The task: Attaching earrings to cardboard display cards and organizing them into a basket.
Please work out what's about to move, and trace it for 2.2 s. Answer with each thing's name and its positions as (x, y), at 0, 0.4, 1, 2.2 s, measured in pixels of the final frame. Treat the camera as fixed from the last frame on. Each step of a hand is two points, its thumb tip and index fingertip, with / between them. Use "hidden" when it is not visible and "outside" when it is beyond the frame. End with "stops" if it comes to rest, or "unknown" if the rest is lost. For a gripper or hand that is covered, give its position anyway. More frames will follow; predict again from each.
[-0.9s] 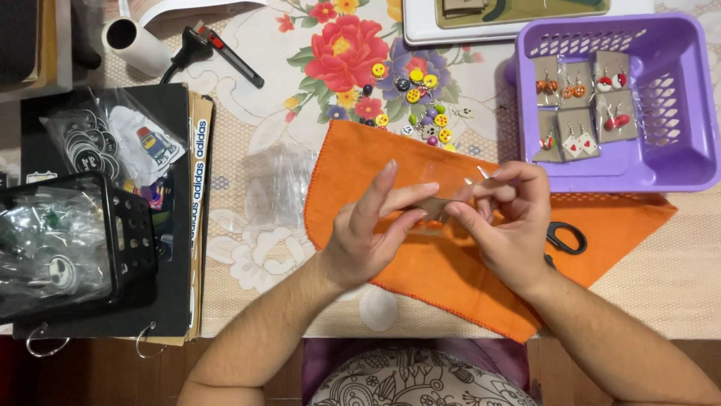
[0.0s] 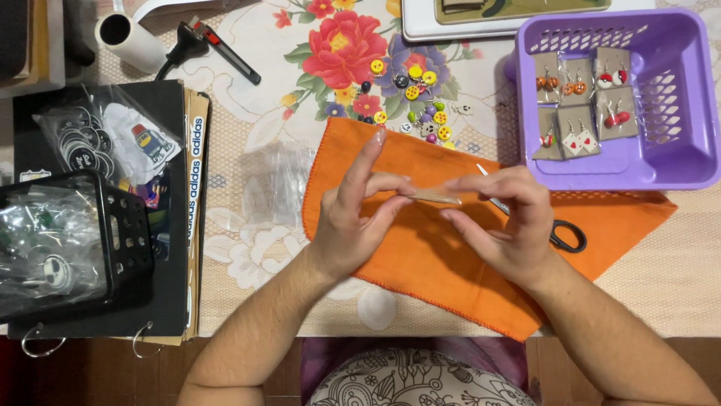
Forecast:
cardboard earring card in clear plastic sleeve: (433, 197) (449, 191) (430, 183) (439, 191)
left hand: (409, 196)/(378, 135) (396, 191)/(341, 138) (414, 202)/(349, 131) (428, 215)/(387, 165)
right hand: (442, 208)/(491, 189) (449, 212)/(472, 235) (437, 220)/(449, 196) (441, 204)/(444, 199)

